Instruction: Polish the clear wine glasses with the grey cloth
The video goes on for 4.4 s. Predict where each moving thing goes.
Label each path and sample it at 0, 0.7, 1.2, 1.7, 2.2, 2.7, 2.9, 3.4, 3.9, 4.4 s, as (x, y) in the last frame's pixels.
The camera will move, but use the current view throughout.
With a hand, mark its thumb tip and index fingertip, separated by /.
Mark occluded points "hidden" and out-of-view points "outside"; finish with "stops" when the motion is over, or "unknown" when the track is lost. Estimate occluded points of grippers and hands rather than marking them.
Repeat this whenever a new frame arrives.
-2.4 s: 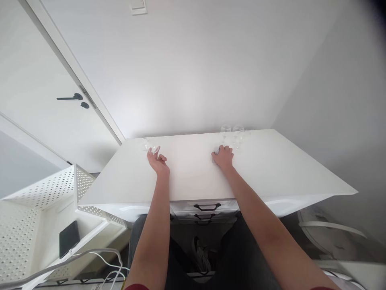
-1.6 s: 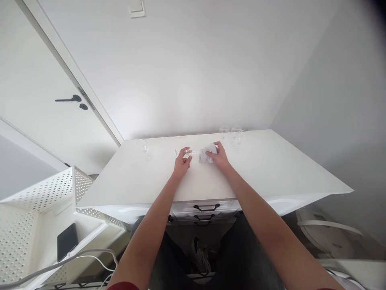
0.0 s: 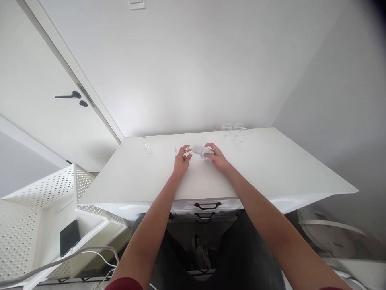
left hand: (191, 154)/(190, 147) (192, 154)/(191, 150) (192, 153)/(193, 148) (189, 152)/(192, 156) (191, 153)/(193, 151) (191, 155)/(194, 149) (190, 155)/(192, 149) (190, 153)/(191, 152) (189, 151)/(188, 156) (187, 151)/(188, 157)
right hand: (205, 154)/(205, 149) (203, 155)/(204, 154) (206, 150)/(207, 152) (202, 159)/(207, 158) (204, 159)/(210, 157) (207, 151)/(211, 153) (205, 156)/(211, 154) (204, 157)/(209, 157) (204, 157)/(209, 159) unknown

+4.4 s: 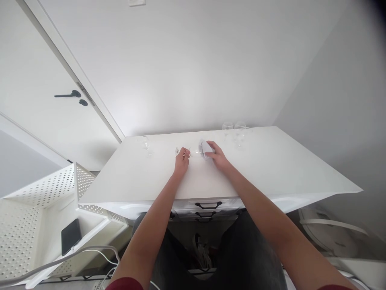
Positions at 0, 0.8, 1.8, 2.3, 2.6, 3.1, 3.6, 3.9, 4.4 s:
grey cloth: (202, 154) (205, 155) (222, 152) (214, 157) (209, 160) (211, 134) (196, 140) (195, 139) (199, 141)
clear wine glass: (194, 151) (192, 151) (192, 150) (194, 152) (190, 151) (181, 145) (190, 137) (192, 138) (196, 139)
left hand: (188, 150)/(188, 156) (186, 149)/(187, 155) (184, 148)/(188, 154) (187, 149)/(190, 154) (182, 147)/(187, 153) (176, 146)/(178, 150) (184, 135)/(185, 140) (188, 137)/(188, 140) (191, 141)/(191, 140)

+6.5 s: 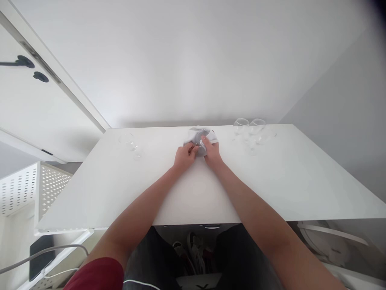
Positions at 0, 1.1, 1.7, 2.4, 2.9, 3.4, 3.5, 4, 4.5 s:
grey cloth: (201, 140) (193, 142) (191, 152) (184, 156) (195, 157) (187, 159) (187, 159) (203, 150) (200, 145)
clear wine glass: (198, 139) (195, 136) (185, 140) (175, 138) (184, 140) (179, 141) (176, 139) (184, 139) (186, 139)
left hand: (199, 147)/(195, 153) (192, 142)/(184, 142) (185, 135)/(187, 134) (172, 131)/(177, 132) (173, 131)/(183, 134) (172, 131)/(178, 134) (172, 131)/(178, 134) (184, 136)/(182, 135) (194, 143)/(183, 132)
right hand: (204, 135)/(202, 134) (194, 140)/(190, 140) (185, 147)/(185, 146) (187, 149)/(183, 148) (197, 140)/(191, 147) (185, 158)/(184, 155) (186, 155)/(184, 153) (209, 131)/(205, 135) (204, 135)/(204, 137)

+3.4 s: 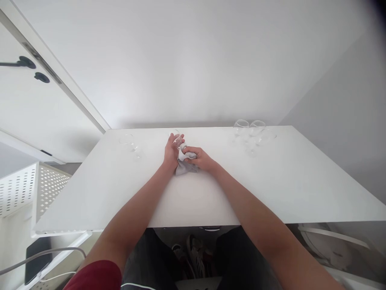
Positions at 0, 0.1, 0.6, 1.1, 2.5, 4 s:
grey cloth: (186, 160) (186, 160) (203, 152) (200, 146) (204, 161) (239, 168)
clear wine glass: (179, 142) (176, 140) (184, 140) (186, 140) (210, 143) (240, 146)
left hand: (172, 132)/(177, 135) (171, 132)/(178, 135) (184, 137)/(182, 136) (194, 145)/(182, 134) (183, 136)/(180, 135) (184, 137)/(177, 149)
right hand: (184, 159)/(184, 156) (186, 156)/(184, 154) (208, 132)/(204, 136) (204, 137)/(204, 138) (201, 162)/(201, 155) (236, 165)/(235, 165)

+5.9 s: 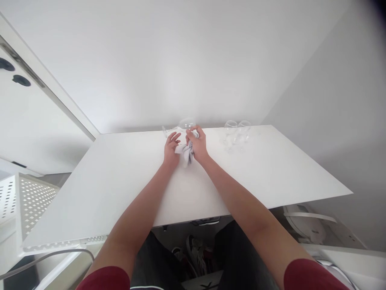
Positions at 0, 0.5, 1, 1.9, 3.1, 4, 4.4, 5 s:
grey cloth: (187, 151) (190, 162) (184, 147) (184, 146) (183, 146) (184, 145) (188, 144) (188, 143)
clear wine glass: (183, 126) (182, 138) (174, 138) (174, 138) (174, 137) (174, 136) (178, 136) (178, 137)
left hand: (180, 142)/(176, 134) (175, 133)/(178, 131) (163, 133)/(169, 131) (165, 134)/(170, 132) (173, 134)/(175, 132) stops
right hand: (185, 130)/(190, 134) (185, 139)/(186, 142) (188, 141)/(192, 137) (182, 142)/(182, 140) (180, 146)/(176, 138) (183, 146)/(179, 137) (187, 144)/(182, 136) (187, 143)/(184, 138)

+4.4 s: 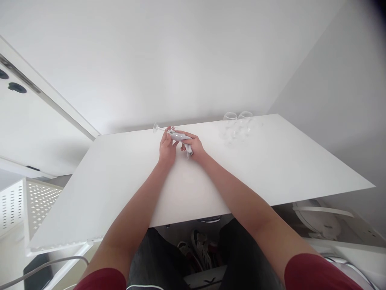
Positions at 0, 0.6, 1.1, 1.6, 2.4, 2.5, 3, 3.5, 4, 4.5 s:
grey cloth: (183, 141) (183, 141) (185, 140) (189, 143) (198, 136) (199, 136) (198, 137) (187, 139) (182, 139) (178, 143)
clear wine glass: (172, 134) (172, 134) (173, 134) (172, 135) (185, 134) (186, 134) (188, 133) (169, 134) (164, 132) (159, 133)
left hand: (169, 132)/(172, 128) (169, 132)/(170, 129) (168, 132)/(170, 131) (168, 132)/(168, 131) (187, 143)/(183, 128) (189, 146)/(184, 127) (186, 144)/(191, 139) (182, 138)/(182, 138) (180, 136)/(179, 143) (168, 134)/(170, 137)
right hand: (182, 141)/(176, 133) (182, 140)/(179, 135) (183, 137)/(183, 136) (189, 132)/(184, 131) (196, 130)/(194, 128) (198, 129)/(195, 128) (199, 126)/(197, 131) (190, 127)/(193, 134) (190, 127)/(186, 132) (184, 133)/(184, 133)

